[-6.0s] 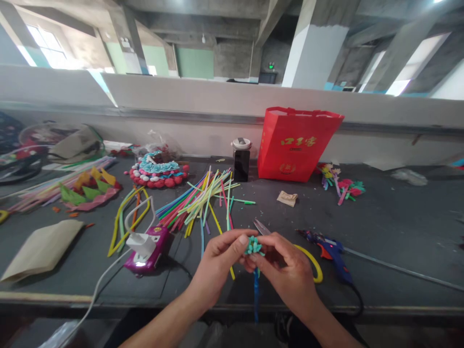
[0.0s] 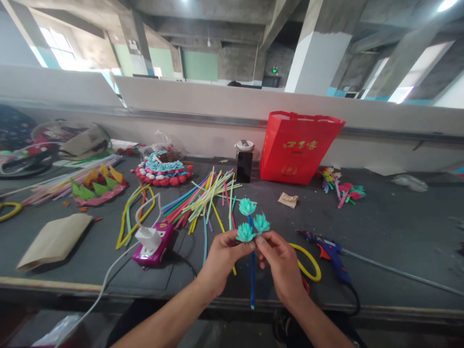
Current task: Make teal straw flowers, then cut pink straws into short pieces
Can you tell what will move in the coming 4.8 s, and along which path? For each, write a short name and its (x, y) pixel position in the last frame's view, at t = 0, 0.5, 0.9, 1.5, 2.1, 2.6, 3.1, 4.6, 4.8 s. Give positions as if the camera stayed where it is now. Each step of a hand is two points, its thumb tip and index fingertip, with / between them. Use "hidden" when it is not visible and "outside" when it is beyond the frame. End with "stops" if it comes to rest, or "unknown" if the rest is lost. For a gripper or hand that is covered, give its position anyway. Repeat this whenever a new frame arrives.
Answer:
teal straw flowers on blue stem: (252, 238) (251, 237) (246, 236) (248, 235) (247, 241) (308, 227) hidden (331, 186) (331, 186)
left hand: (259, 243)/(261, 239) (254, 240)/(251, 240) (250, 232)/(245, 228) (245, 233)/(242, 233) (245, 231)/(240, 230) (252, 246)/(249, 242) (250, 246)/(248, 246) (234, 258)/(235, 262) (233, 258)/(235, 262)
right hand: (256, 237)/(256, 246) (254, 241)/(254, 239) (246, 244)/(248, 249) (252, 244)/(252, 245) (249, 257)/(249, 256) (309, 233)/(307, 237) unknown

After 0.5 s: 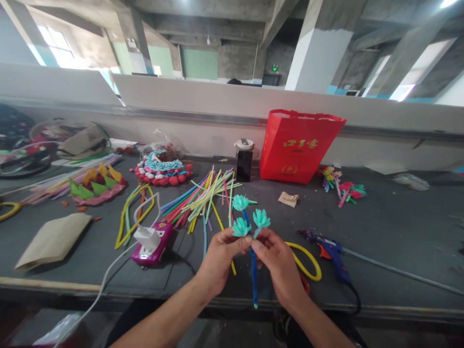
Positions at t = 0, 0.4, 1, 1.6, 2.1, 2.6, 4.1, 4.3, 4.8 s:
teal straw flowers on blue stem: (250, 237) (245, 236) (247, 235) (246, 241) (309, 227) hidden (332, 186) stops
left hand: (254, 240)/(251, 240) (250, 232)/(245, 228) (245, 233)/(242, 232) (245, 231)/(239, 229) (251, 246)/(249, 242) (250, 246)/(248, 246) (233, 258)/(235, 262) (233, 258)/(234, 262) (230, 252)/(215, 269)
right hand: (253, 241)/(253, 239) (246, 244)/(247, 249) (251, 243)/(252, 245) (248, 257)/(249, 256) (309, 233)/(307, 237) unknown

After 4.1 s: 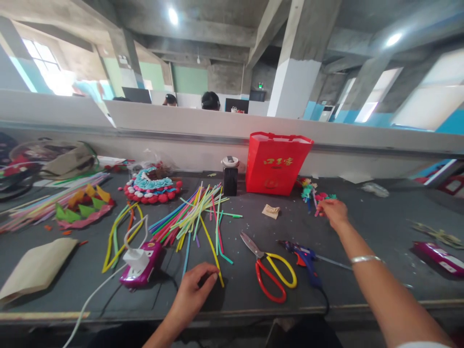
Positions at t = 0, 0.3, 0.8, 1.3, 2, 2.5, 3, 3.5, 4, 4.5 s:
flattened beige tissue roll: (39, 268) (39, 268) (39, 268) (39, 268) (39, 268) (32, 269) (73, 219) (211, 258) (215, 263) (216, 265)
left hand: (219, 274)/(221, 277) (219, 274)/(221, 277) (215, 269)/(202, 286) (214, 268)/(207, 282) unknown
right hand: (317, 199)/(317, 199) (300, 217)/(299, 218) (284, 218)/(286, 224) (287, 152)/(290, 148) unknown

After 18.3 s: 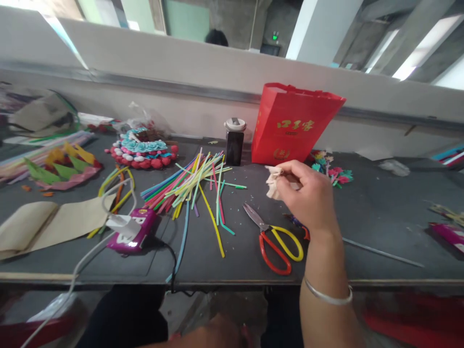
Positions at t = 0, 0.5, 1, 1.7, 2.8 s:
torn piece of beige tissue: (276, 182) (257, 192) (260, 194) (278, 193) (278, 193)
pale green straw: hidden hidden hidden (199, 165) (182, 176)
green bendy straw: (231, 185) (231, 185) (231, 185) (226, 182) (211, 197)
right hand: (280, 181)/(274, 178) (258, 186)/(256, 183) (261, 196)/(261, 189) (228, 184)/(230, 178) (221, 206)/(220, 209)

